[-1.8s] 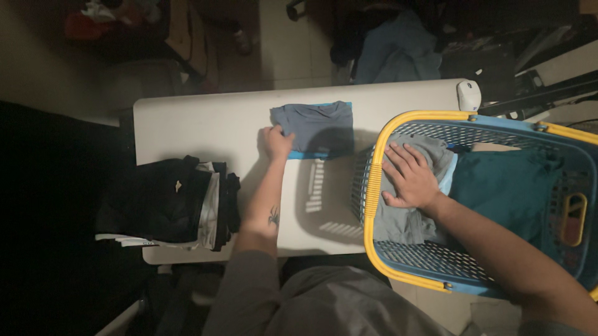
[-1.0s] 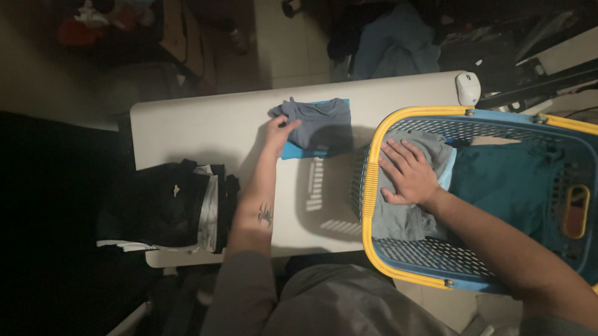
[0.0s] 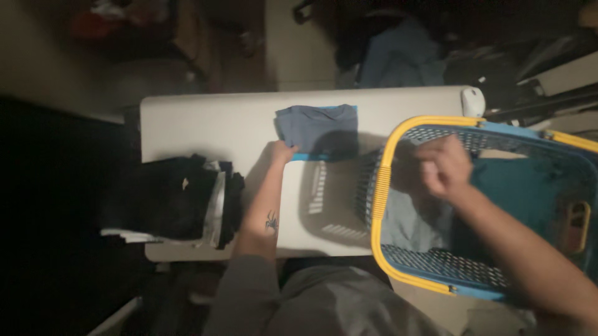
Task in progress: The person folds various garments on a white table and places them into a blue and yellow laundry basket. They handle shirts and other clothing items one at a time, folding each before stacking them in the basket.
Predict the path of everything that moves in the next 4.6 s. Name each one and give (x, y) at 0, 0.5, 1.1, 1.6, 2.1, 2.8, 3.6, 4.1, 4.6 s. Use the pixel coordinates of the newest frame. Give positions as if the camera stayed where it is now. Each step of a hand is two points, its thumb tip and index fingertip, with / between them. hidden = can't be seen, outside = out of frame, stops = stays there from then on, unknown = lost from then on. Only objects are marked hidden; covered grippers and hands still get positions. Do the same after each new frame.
slate gray-blue folded shirt: (319, 130) (318, 130) (322, 132) (337, 84) (506, 193) (425, 187) (429, 204) stops
left hand: (301, 145)/(289, 142) (300, 136)/(298, 132) (303, 117)/(298, 115) (333, 101)/(329, 91) (586, 191)/outside (456, 155)/(462, 133) (434, 190)/(448, 156) (433, 206)/(448, 159) (455, 226)/(478, 178)
right hand: (418, 161)/(414, 153) (317, 98)/(321, 91) (329, 96)/(333, 92) (374, 96)/(386, 50) (508, 220)/(529, 155) (451, 208)/(445, 186) (465, 193)/(464, 181) (439, 252)/(422, 234) (515, 171)/(510, 164)

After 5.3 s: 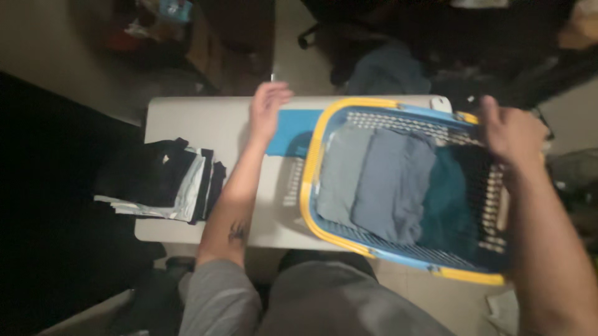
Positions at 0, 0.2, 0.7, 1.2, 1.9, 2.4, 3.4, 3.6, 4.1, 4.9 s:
bright blue folded shirt: (293, 133) (293, 133) (292, 125) (256, 98) (461, 166) (432, 185) (435, 186) (432, 188) (435, 192) (428, 174)
left hand: (284, 100)/(286, 90) (261, 123)/(251, 116) (282, 131)/(273, 134) (257, 108)/(264, 99) (463, 130)/(456, 114) (425, 141)/(428, 126) (433, 233)/(461, 188) (433, 238)/(461, 193) (451, 208)/(464, 162) (426, 190)/(448, 150)
right hand: (486, 100)/(494, 118) (493, 105)/(501, 112) (504, 115)/(503, 117) (494, 114)/(496, 112) (430, 203)/(429, 166) (439, 207)/(477, 168) (449, 104)/(450, 95) (447, 106)/(444, 103) (457, 102)/(459, 109) (462, 96)/(467, 103)

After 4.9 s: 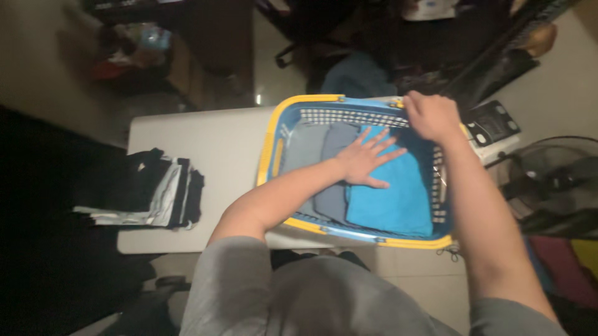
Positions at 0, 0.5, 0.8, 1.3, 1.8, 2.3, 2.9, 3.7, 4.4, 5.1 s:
black garment with small logo: (120, 182) (120, 182) (120, 182) (133, 183) (138, 184) (140, 181) (153, 127) (322, 165) (329, 175) (336, 176)
left hand: (386, 187)/(402, 149) (219, 136)/(221, 127) (111, 173)/(106, 168) (110, 183)/(106, 185) (118, 174)/(113, 174) (125, 164)/(128, 163) (160, 117)/(174, 116) (320, 121)/(327, 102) (309, 202)/(315, 183) (333, 166)/(341, 136)
right hand: (405, 100)/(412, 106) (289, 108)/(291, 101) (165, 151)/(163, 142) (142, 203)/(123, 188) (150, 210)/(134, 194) (154, 211)/(140, 195) (183, 100)/(155, 107) (347, 148)/(339, 117) (348, 207)/(333, 175) (336, 225)/(325, 206)

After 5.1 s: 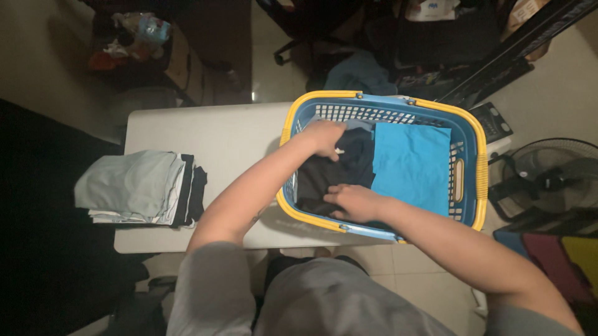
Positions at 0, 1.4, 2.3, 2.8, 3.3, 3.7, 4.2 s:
black garment with small logo: (336, 171) (329, 166) (342, 167) (337, 141) stops
pale gray-green folded garment: (126, 183) (126, 183) (126, 183) (126, 183) (139, 173) (142, 171) (124, 162)
left hand: (335, 161)/(343, 131) (301, 205)/(307, 196) (324, 197)/(325, 192) (142, 161)/(134, 155) (109, 174)/(99, 175) (118, 165)/(110, 169) (118, 147)/(116, 137)
right hand: (336, 218)/(326, 200) (344, 222)/(332, 217) (313, 156)/(305, 130) (180, 134)/(176, 130) (149, 184)/(131, 176) (154, 186)/(135, 182) (134, 165)/(131, 166)

